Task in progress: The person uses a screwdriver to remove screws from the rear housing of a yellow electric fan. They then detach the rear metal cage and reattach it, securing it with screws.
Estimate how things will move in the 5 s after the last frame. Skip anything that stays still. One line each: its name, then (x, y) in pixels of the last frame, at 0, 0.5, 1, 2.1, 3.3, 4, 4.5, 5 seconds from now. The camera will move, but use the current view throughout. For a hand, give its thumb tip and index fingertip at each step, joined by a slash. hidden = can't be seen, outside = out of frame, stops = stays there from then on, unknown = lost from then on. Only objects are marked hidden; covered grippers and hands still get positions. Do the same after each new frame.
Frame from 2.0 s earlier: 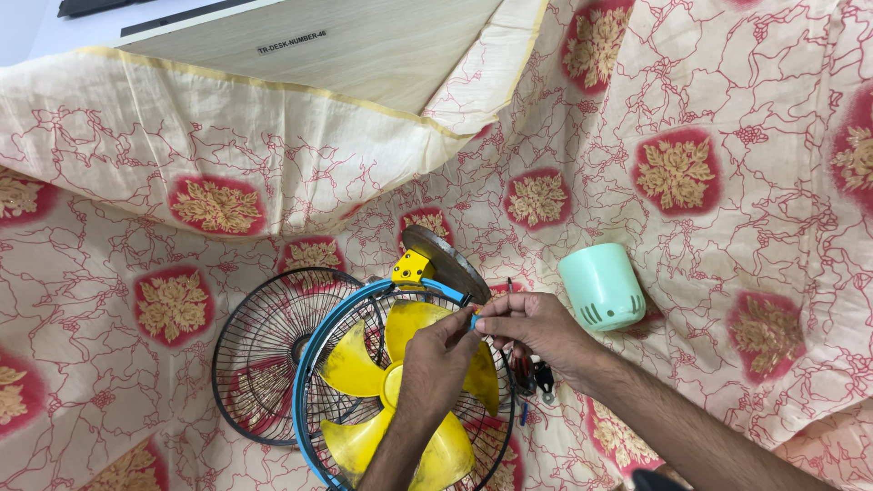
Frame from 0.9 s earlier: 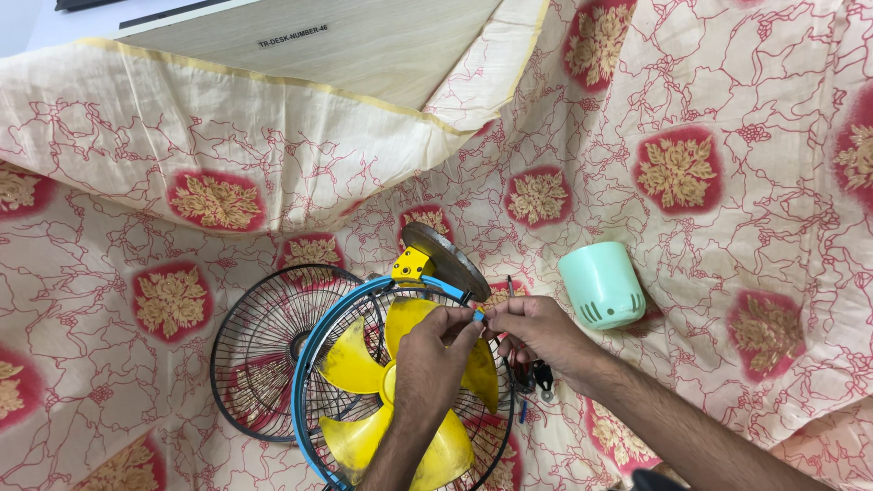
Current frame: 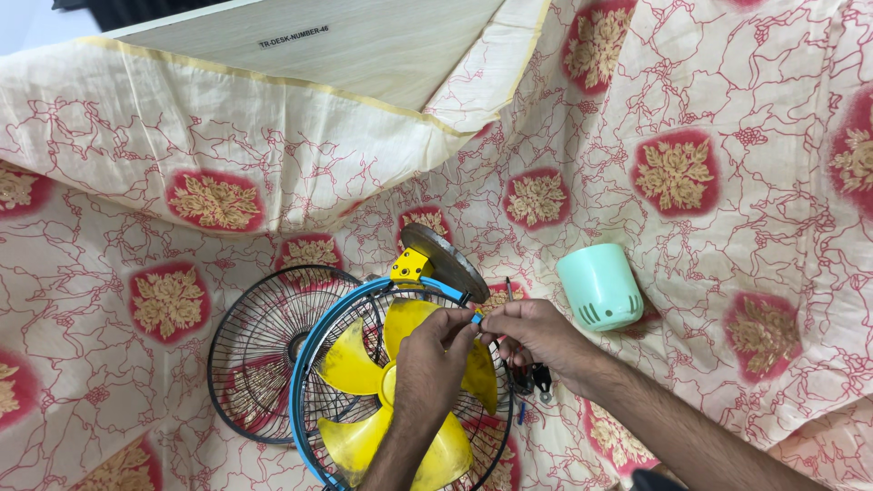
small blue plastic fastener: (476, 319) (474, 321) (471, 324) (475, 322) (479, 323) (430, 318) (444, 328) (448, 327)
left hand: (474, 328)/(469, 316) (473, 328)/(466, 323) (467, 326)/(464, 319) (478, 332)/(470, 312) (477, 331)/(472, 317) (433, 328)/(432, 308) (451, 334)/(449, 325) (450, 332)/(451, 322)
right hand: (489, 321)/(487, 335) (485, 331)/(486, 327) (481, 330)/(475, 325) (487, 319)/(484, 330) (493, 321)/(496, 345) (516, 328)/(519, 342) (530, 341)/(528, 322) (527, 333)/(535, 337)

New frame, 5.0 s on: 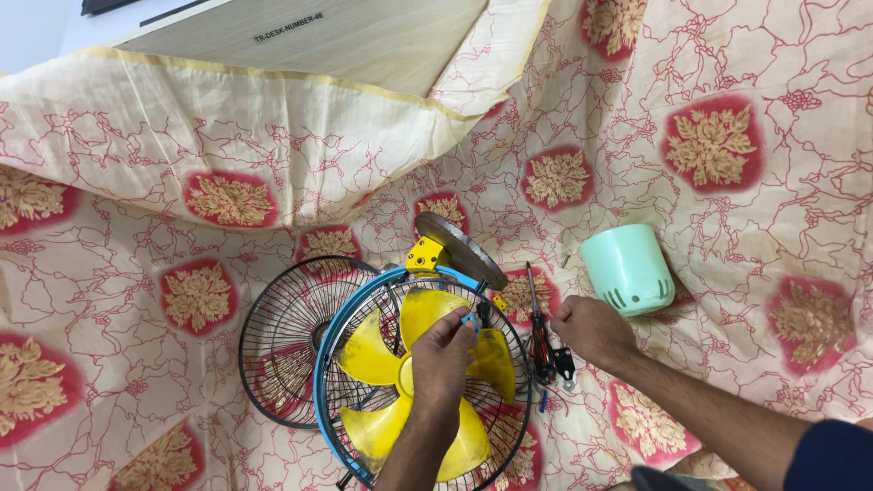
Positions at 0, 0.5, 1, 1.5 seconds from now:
small blue plastic fastener: (469, 318) (501, 320) (500, 326) hidden
left hand: (471, 323)/(472, 312) (499, 324)/(501, 316) (511, 341)/(502, 309) (296, 400)/(310, 336)
right hand: (552, 322)/(561, 327) (513, 332)/(507, 330) (517, 329)/(515, 325) (573, 321)/(581, 325)

